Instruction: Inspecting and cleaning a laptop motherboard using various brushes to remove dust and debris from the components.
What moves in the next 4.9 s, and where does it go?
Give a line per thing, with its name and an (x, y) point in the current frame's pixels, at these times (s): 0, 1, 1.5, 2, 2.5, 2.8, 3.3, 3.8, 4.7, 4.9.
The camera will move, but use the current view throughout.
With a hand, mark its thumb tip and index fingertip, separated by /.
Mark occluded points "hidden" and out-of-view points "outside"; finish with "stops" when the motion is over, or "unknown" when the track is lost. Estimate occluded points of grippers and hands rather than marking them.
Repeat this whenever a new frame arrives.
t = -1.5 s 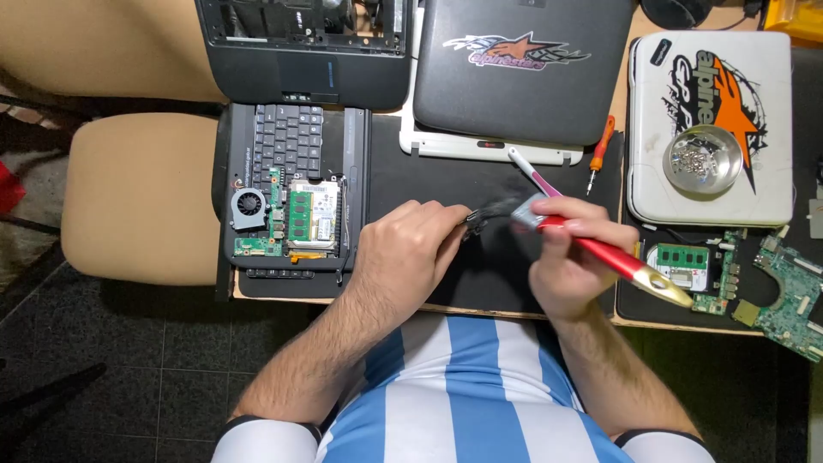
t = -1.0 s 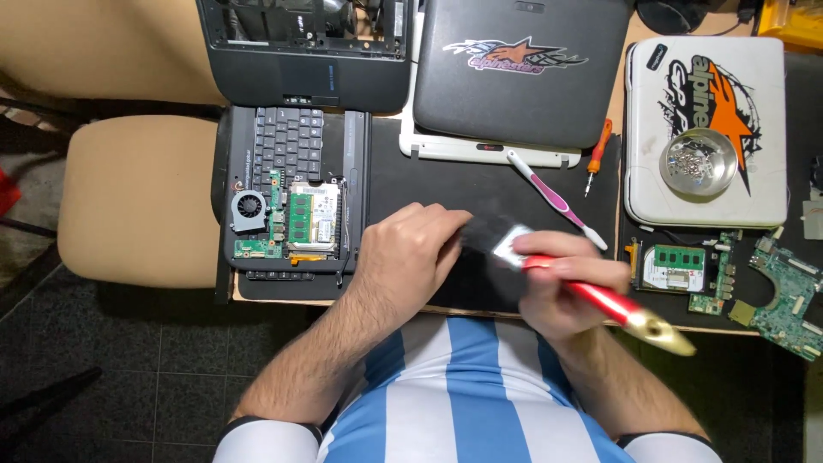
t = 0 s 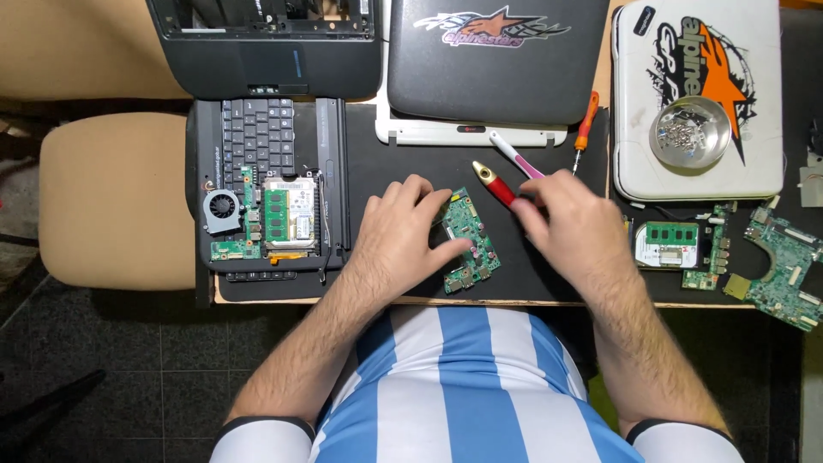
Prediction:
green laptop motherboard: (460, 240) (476, 228) (443, 272) (445, 272) (423, 258) (424, 258) (426, 267) (436, 277) stops
pink and white toothbrush: (531, 172) (563, 188) (531, 223) (561, 199) (507, 227) (508, 223) (560, 191) (537, 197) (551, 193) (561, 197)
left hand: (464, 244)/(445, 196) (486, 298)/(427, 188) (437, 306)/(495, 238) (422, 252)/(467, 217) (385, 243)/(452, 193) (437, 265)/(456, 188) (451, 272)/(476, 223) (470, 293)/(506, 297) (466, 297)/(498, 299) (469, 297)/(497, 305)
right hand: (519, 207)/(522, 190) (513, 212)/(525, 215) (472, 256)/(467, 221) (557, 210)/(529, 235) (483, 258)/(483, 250) (482, 250)/(477, 253) (555, 219)/(543, 212) (553, 213)/(546, 206) (553, 208)/(549, 200) (554, 206)/(551, 197)

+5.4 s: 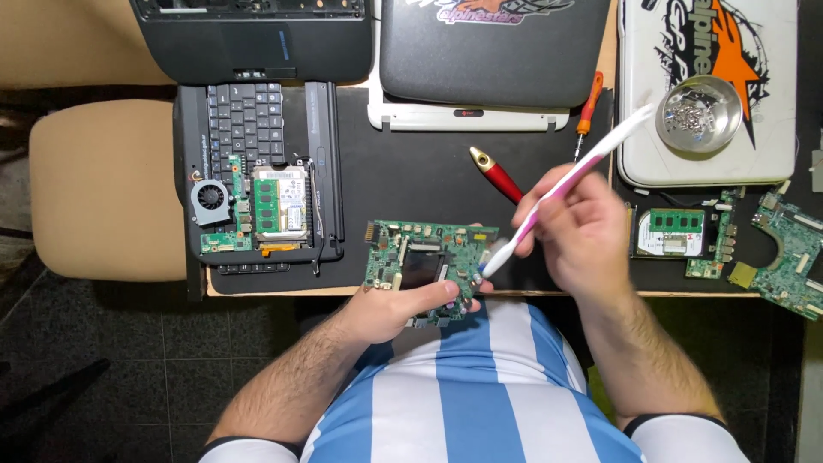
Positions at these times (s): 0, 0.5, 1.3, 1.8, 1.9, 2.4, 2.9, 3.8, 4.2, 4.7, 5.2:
pink and white toothbrush: (563, 189) (577, 187) (580, 195) (595, 191) (588, 195) (590, 191) (570, 191) (580, 180) (560, 190) (584, 177) (561, 182)
left hand: (456, 285)/(489, 293) (461, 282)/(497, 294) (460, 283)/(475, 216) (460, 288)/(479, 228) (457, 288)/(474, 227) (457, 285)/(479, 230) (471, 282)/(497, 284) (477, 295)/(490, 269) (478, 288)/(501, 284) (483, 292)/(505, 288) (471, 285)/(496, 296)
right hand: (543, 197)/(541, 187) (557, 193)/(555, 185) (569, 195)/(569, 189) (585, 189)/(585, 183) (576, 193)/(575, 188) (574, 195)/(573, 185) (555, 203)/(542, 188) (570, 189)/(553, 172) (548, 198)/(535, 178) (569, 186)/(556, 166) (549, 192)/(539, 174)

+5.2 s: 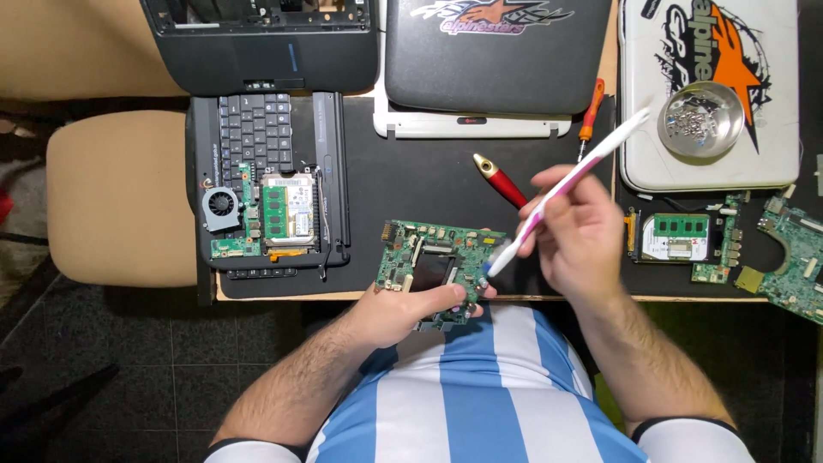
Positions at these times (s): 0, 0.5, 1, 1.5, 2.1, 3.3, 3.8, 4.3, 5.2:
green laptop motherboard: (437, 270) (432, 267) (434, 267) (438, 270) (431, 269) (438, 270) (431, 268) (418, 268) (398, 256)
red-handled paintbrush: (517, 199) (517, 199) (517, 199) (517, 199) (517, 199) (517, 199) (517, 199) (517, 199) (553, 200)
pink and white toothbrush: (563, 188) (557, 195) (564, 190) (572, 180) (557, 186) (589, 182) (565, 189) (571, 152) (524, 173)
left hand: (475, 290)/(500, 300) (466, 283)/(493, 289) (467, 278)/(497, 286) (473, 292)/(501, 303) (465, 283)/(494, 295) (463, 289)/(494, 264) (458, 273)/(496, 273) (450, 287)/(476, 256) (425, 265)/(452, 230)
right hand: (551, 198)/(542, 180) (542, 202)/(534, 187) (553, 196)/(544, 182) (562, 182)/(552, 167) (550, 186)/(542, 171) (575, 184)/(569, 166) (554, 190)/(547, 173) (547, 156)/(562, 114) (545, 218)/(550, 195)

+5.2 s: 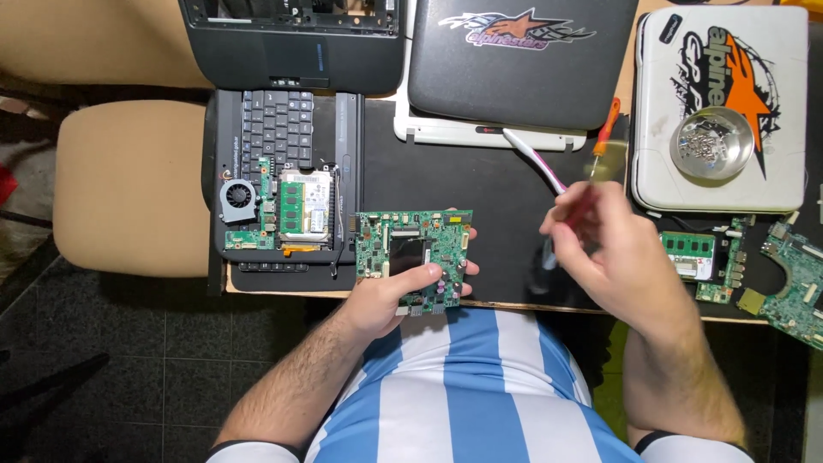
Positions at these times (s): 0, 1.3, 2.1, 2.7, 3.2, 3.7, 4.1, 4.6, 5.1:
green laptop motherboard: (411, 257) (430, 264) stops
red-handled paintbrush: (575, 210) (585, 278) (606, 261) (585, 276) (609, 270) (586, 289) (576, 270) (587, 270) (589, 300)
left hand: (440, 267)/(466, 236) (455, 289)/(475, 279) (459, 269)/(485, 278) (460, 276)/(490, 284) (453, 267)/(486, 272) (462, 278)/(487, 281) (461, 269)/(482, 270) (456, 265)/(489, 274) (426, 285)/(452, 284)
right hand: (558, 228)/(565, 206) (531, 265)/(533, 268) (559, 251)/(565, 246) (543, 272)/(557, 263) (571, 269)/(578, 253) (539, 291)/(551, 275) (541, 267)/(550, 259) (567, 259)/(572, 249) (563, 306)/(565, 287)

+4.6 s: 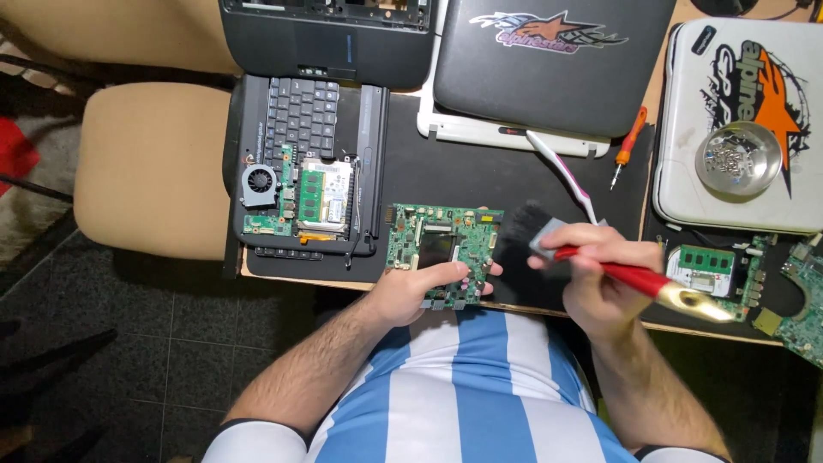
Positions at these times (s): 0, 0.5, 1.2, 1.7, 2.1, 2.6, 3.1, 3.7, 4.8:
green laptop motherboard: (441, 252) (443, 257) (442, 250) (446, 260) (450, 260) (449, 255) (448, 256) (445, 248) (466, 214)
red-handled paintbrush: (612, 270) (611, 301) (619, 300) (608, 285) (626, 270) (634, 303) (632, 256) (533, 200) (534, 202)
left hand: (469, 262)/(502, 273) (437, 280)/(463, 281) (466, 264)/(462, 288) (475, 272)/(501, 284) (480, 278)/(503, 281) (475, 265)/(494, 262) (479, 265)/(507, 279) (459, 281)/(493, 258) (457, 239)/(461, 225)
right hand: (585, 261)/(590, 252) (578, 308)/(581, 290) (586, 305)/(587, 283) (568, 283)/(574, 274) (593, 262)/(596, 254) (595, 295)/(598, 284) (601, 251)/(593, 237) (523, 199)/(524, 171) (525, 221)/(532, 207)

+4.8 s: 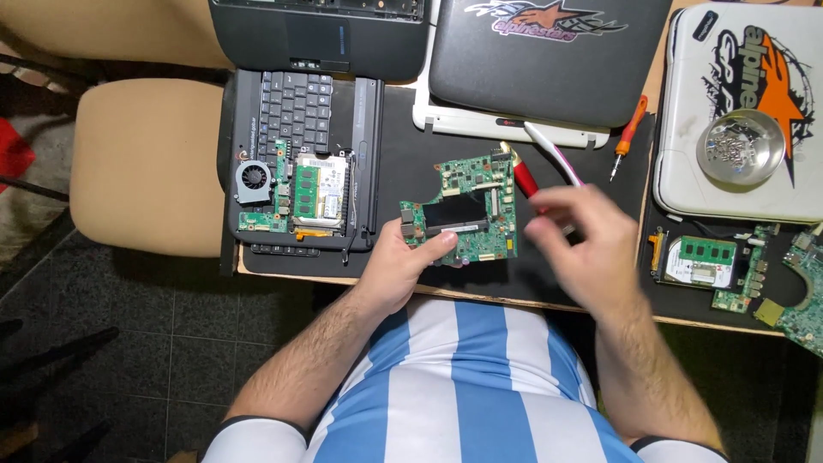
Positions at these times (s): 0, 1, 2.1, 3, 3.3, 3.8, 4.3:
green laptop motherboard: (465, 211) (475, 217) (483, 214) (479, 213) stops
pink and white toothbrush: (564, 167) (544, 243) (532, 228) (511, 228) stops
right hand: (524, 217)/(532, 202) (559, 246)/(582, 245) (559, 240)/(540, 226) (526, 226)/(511, 227) (511, 230)/(500, 230) stops

